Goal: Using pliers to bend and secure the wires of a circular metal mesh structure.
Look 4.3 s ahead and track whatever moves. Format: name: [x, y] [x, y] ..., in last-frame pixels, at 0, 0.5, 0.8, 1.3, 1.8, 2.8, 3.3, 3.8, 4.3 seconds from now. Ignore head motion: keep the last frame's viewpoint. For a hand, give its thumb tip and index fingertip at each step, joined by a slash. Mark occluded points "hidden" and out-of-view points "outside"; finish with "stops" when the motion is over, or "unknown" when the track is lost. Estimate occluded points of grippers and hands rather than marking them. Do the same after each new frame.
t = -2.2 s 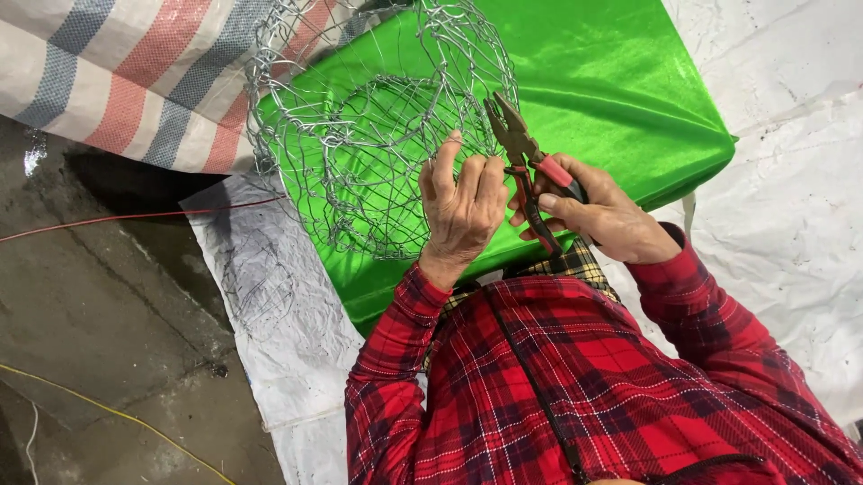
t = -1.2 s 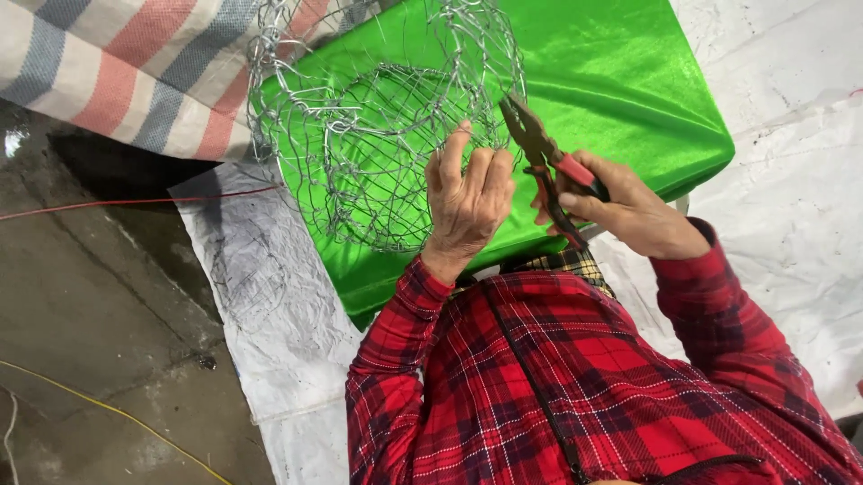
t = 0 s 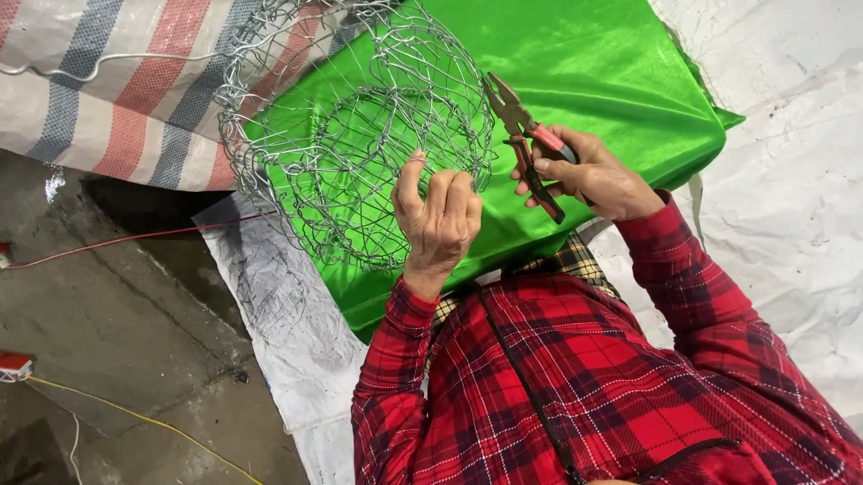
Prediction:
pliers with red and black handles: [526, 132] [541, 112] [539, 113] [539, 112] [541, 111] [513, 102] [510, 100] [515, 97] [531, 115]
right hand: [532, 164]/[531, 156] [567, 134]/[541, 128] [562, 135]/[537, 127] [556, 130]/[545, 131] [564, 130]/[544, 128] [540, 130]/[520, 117] [533, 128]/[516, 114] [535, 130]/[536, 123] [540, 142]/[537, 135]

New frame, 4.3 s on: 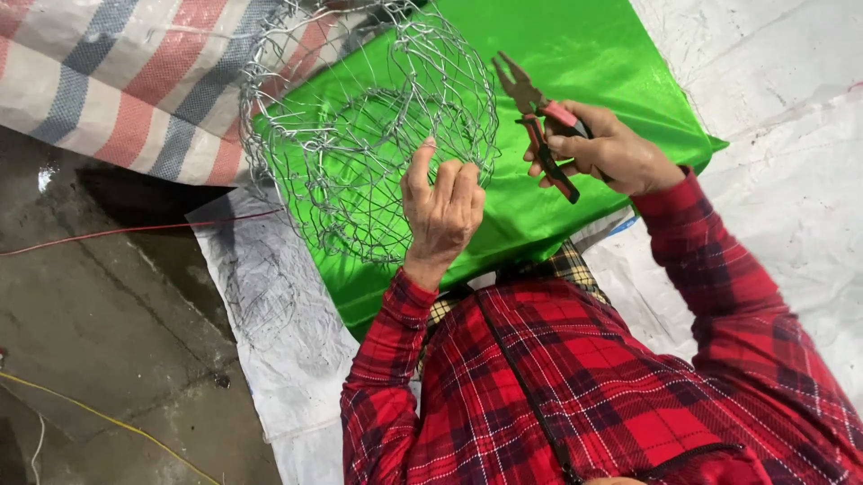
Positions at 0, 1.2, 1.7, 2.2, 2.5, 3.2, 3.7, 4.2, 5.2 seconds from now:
round wire mesh basket: [369, 127] [390, 156] [393, 162] [396, 161] stops
pliers with red and black handles: [539, 113] [552, 47] [573, 87] [507, 227] [505, 232] [500, 230] [497, 227] [499, 231] [487, 236]
left hand: [464, 173]/[474, 173] [353, 188]/[318, 178] [351, 199]/[319, 188] [439, 213]/[382, 201] [451, 202]/[388, 194] [453, 197]/[390, 190] [451, 203]/[388, 191] [450, 205]/[387, 192] [402, 218]/[403, 200]
right hand: [547, 139]/[544, 133] [594, 37]/[579, 28] [582, 107]/[559, 52] [530, 254]/[521, 246] [532, 265]/[517, 252] [525, 260]/[499, 240] [516, 255]/[514, 249] [516, 256]/[514, 252] [506, 263]/[503, 257]

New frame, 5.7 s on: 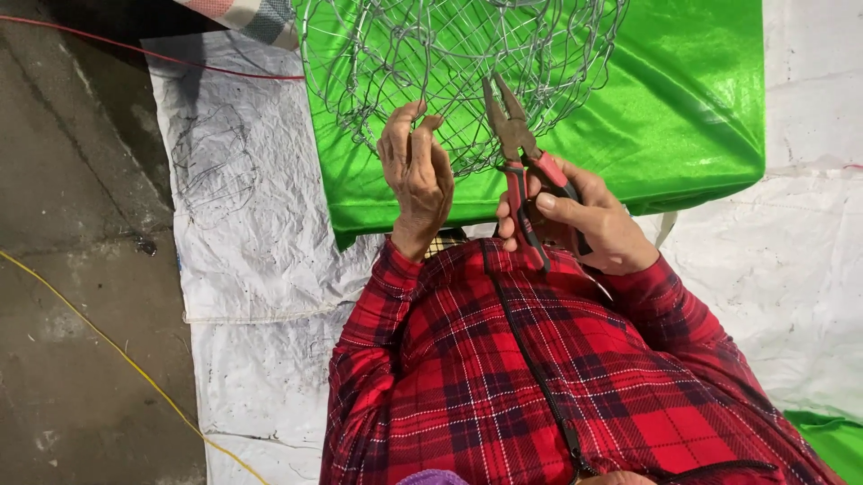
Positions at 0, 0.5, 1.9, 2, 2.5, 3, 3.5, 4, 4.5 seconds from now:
pliers with red and black handles: [522, 156] [518, 154] [474, 162] [475, 162] [476, 166] [485, 169] [472, 176] [475, 178] [479, 173]
left hand: [430, 136]/[444, 118] [434, 138]/[447, 112] [427, 116]/[420, 109] [422, 114]/[419, 112] [420, 112]/[417, 116] [418, 122]/[414, 109] [412, 124]/[406, 110] [424, 111]/[419, 119] [422, 113]/[419, 123]
right hand: [536, 194]/[525, 185] [524, 191]/[524, 183] [495, 198]/[472, 183] [496, 196]/[475, 186] [499, 201]/[482, 193] [518, 199]/[481, 188] [501, 210]/[473, 192] [496, 205]/[482, 201] [504, 198]/[487, 198]

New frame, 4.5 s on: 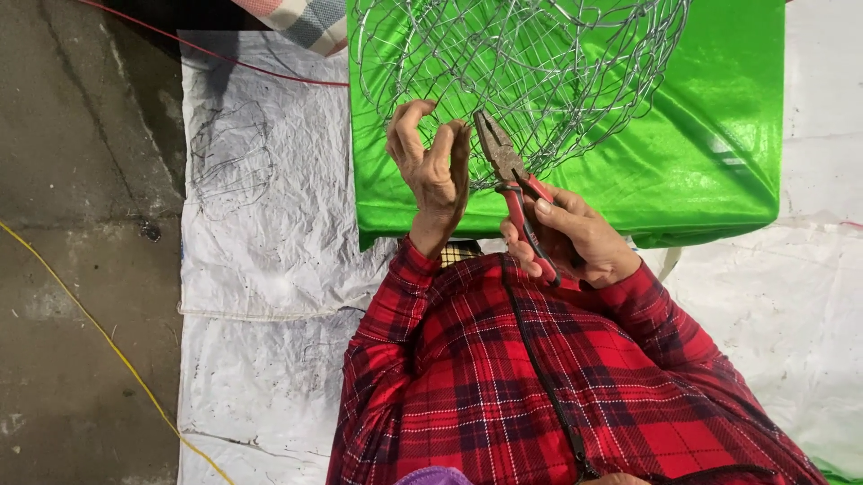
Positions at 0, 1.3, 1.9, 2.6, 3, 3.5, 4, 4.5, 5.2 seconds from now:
round wire mesh basket: [518, 67] [523, 49] [522, 56] stops
pliers with red and black handles: [516, 181] [541, 170] [537, 167] [537, 164] [539, 163] [544, 171] [533, 173] stops
left hand: [468, 120]/[463, 130] [487, 108]/[480, 106] [484, 107]/[481, 113] [490, 106]/[480, 122] [489, 105]/[481, 123] [493, 114]/[482, 121] [491, 115]/[483, 123] [485, 115]/[480, 119] [485, 118]/[477, 126]
right hand: [538, 206]/[521, 205] [569, 201]/[549, 199] [568, 199]/[551, 201] [569, 195]/[552, 199] [561, 200]/[556, 200] [563, 209]/[539, 195] [555, 209]/[527, 195] [562, 208]/[531, 200] [564, 209]/[532, 199]

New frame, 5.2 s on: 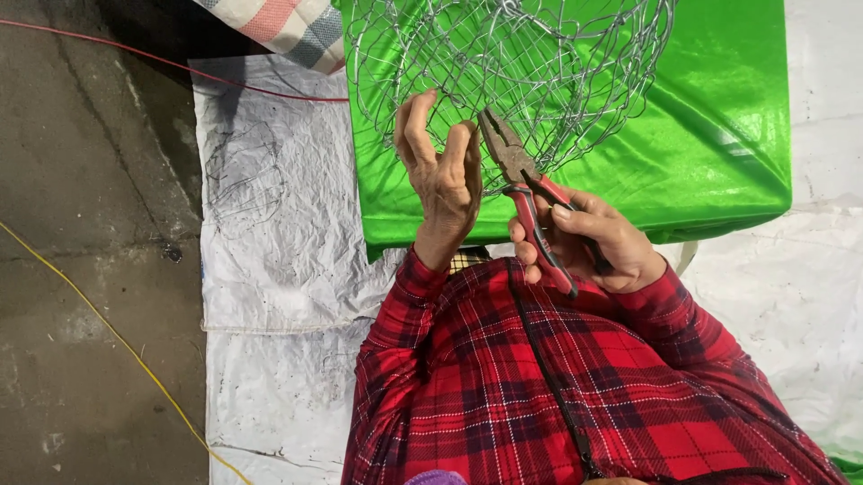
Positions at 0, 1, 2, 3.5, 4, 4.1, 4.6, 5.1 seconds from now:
round wire mesh basket: [510, 73] [509, 76] [506, 65] hidden hidden hidden [502, 54] [509, 50]
pliers with red and black handles: [527, 182] [523, 178] [699, 134] [703, 30] [626, 127] [620, 139] [628, 139] [606, 168]
left hand: [476, 130]/[469, 138] [477, 127]/[472, 136] [422, 60]/[406, 36] unknown
right hand: [557, 215]/[526, 207] [549, 205]/[534, 203] [683, 191]/[683, 147] [688, 24]/[707, 9] [599, 168]/[602, 149] [594, 181]/[597, 165] [603, 179]/[605, 171] [620, 214]/[610, 203]

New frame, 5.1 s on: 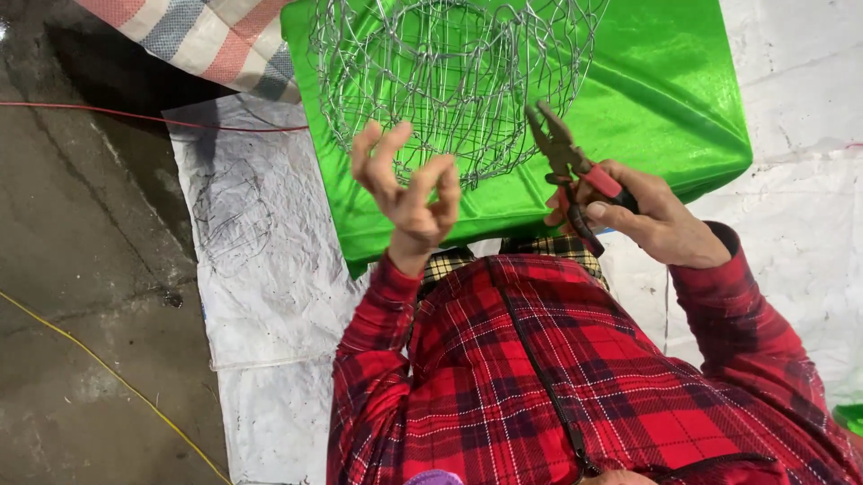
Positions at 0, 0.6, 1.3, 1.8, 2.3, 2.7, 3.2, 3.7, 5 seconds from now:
pliers with red and black handles: [570, 168] [556, 157] [556, 153] [554, 148] [554, 141] [551, 151] [554, 144] [552, 142] [544, 203]
left hand: [449, 162]/[449, 163] [491, 155]/[483, 149] [486, 156]/[479, 150] [482, 153]/[475, 153] [483, 151]/[475, 154] [482, 152]/[473, 155] [481, 153]/[473, 157] [478, 151]/[470, 158] [477, 117]/[467, 109]
right hand: [591, 212]/[580, 202] [562, 199]/[559, 178] [567, 182]/[565, 157] [569, 180]/[566, 155] [574, 157]/[565, 132] [567, 178]/[560, 149] [578, 160]/[568, 138] [580, 153]/[563, 125] [557, 244]/[533, 233]

